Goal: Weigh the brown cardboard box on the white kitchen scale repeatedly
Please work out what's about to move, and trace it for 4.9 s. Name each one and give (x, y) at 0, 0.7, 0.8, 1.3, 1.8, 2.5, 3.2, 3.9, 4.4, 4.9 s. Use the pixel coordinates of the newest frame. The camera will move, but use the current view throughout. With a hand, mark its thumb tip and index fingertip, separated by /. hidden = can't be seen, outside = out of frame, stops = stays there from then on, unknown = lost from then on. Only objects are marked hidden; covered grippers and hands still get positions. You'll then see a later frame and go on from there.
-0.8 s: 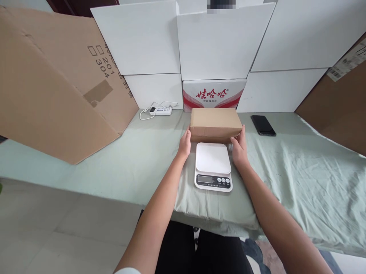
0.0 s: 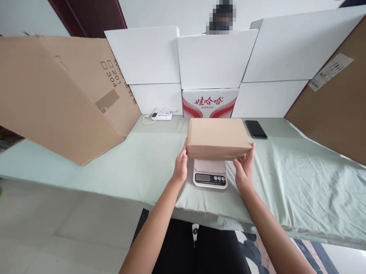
small brown cardboard box: (218, 139) (219, 145) (219, 145) (220, 145) (220, 145) (220, 145) (212, 127) stops
left hand: (184, 152)/(189, 140) (184, 159)/(189, 146) (183, 159)/(189, 146) (179, 158)/(181, 143) (176, 157)/(180, 144) (181, 157)/(189, 147) unknown
right hand: (233, 158)/(251, 142) (235, 163)/(251, 149) (235, 163)/(250, 149) (242, 164)/(258, 150) (244, 163)/(254, 151) (240, 162)/(251, 147) (223, 137)/(233, 125) (225, 136)/(234, 125) stops

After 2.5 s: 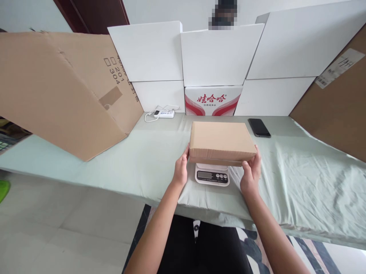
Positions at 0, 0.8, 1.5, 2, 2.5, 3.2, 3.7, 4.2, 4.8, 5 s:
small brown cardboard box: (222, 142) (214, 125) stops
right hand: (242, 160)/(254, 145) (225, 135)/(236, 123) (228, 134)/(237, 123) (230, 135)/(238, 124) (230, 135)/(236, 124) (229, 135)/(234, 124) (227, 134)/(235, 123) (226, 135)/(236, 122) (223, 135)/(237, 122) (222, 134)/(238, 123)

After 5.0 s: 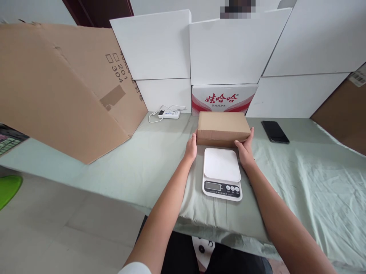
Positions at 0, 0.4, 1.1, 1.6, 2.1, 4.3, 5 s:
small brown cardboard box: (224, 129) (225, 126) (236, 154) (234, 153) (234, 153) (227, 133) (227, 127)
left hand: (193, 131)/(200, 128) (194, 133)/(200, 127) (190, 171)/(197, 153) (192, 169)/(198, 151) (190, 169)/(196, 152) (187, 135)/(193, 132) (195, 135)/(200, 130)
right hand: (234, 139)/(251, 127) (236, 140)/(254, 123) (254, 176)/(279, 158) (254, 174)/(276, 156) (259, 177)/(278, 157) unknown

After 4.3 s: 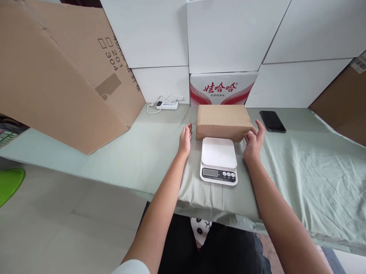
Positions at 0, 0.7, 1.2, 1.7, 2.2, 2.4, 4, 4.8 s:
small brown cardboard box: (225, 123) (225, 116) (234, 138) (234, 138) (233, 139) (232, 138) (223, 121) (223, 122)
left hand: (185, 125)/(191, 123) (193, 124)/(198, 120) (189, 156)/(195, 141) (181, 151)/(186, 137) (188, 152)/(195, 141) (188, 152)/(196, 141) (195, 125)/(198, 123) (186, 122)/(189, 121)

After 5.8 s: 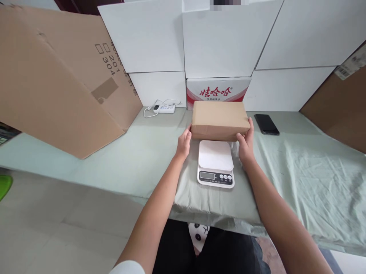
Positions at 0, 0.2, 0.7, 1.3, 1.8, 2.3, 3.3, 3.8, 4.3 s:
small brown cardboard box: (220, 120) (224, 124) (228, 143) (228, 141) (224, 120) (221, 124) (220, 123) stops
left hand: (190, 130)/(193, 123) (188, 138)/(191, 127) (189, 157)/(194, 143) (189, 157)/(194, 142) (197, 127)/(198, 122) (194, 128)/(196, 124) (193, 128)/(195, 125) (193, 129)/(196, 125) (191, 126)/(194, 122)
right hand: (236, 133)/(248, 117) (241, 142)/(256, 123) (250, 160)/(264, 141) (251, 157)/(264, 139) (239, 131)/(250, 117) (236, 133)/(244, 121) (235, 133)/(245, 119) (235, 132)/(244, 119) (232, 131)/(247, 117)

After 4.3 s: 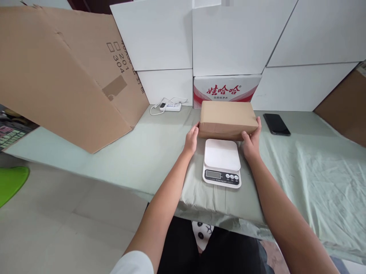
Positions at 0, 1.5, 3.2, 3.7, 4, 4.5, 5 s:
small brown cardboard box: (228, 120) (240, 105) (228, 122) (227, 120) (231, 120) (235, 142) (234, 140)
left hand: (197, 125)/(201, 121) (195, 125)/(201, 114) (199, 127)/(202, 124) (200, 125)/(203, 122) (200, 135)/(200, 121) (199, 155)/(202, 140) (190, 153)/(190, 137)
right hand: (240, 131)/(256, 116) (259, 127)/(276, 103) (242, 133)/(254, 118) (238, 133)/(254, 115) (245, 139)/(267, 116) (253, 162)/(273, 141) (262, 161)/(282, 140)

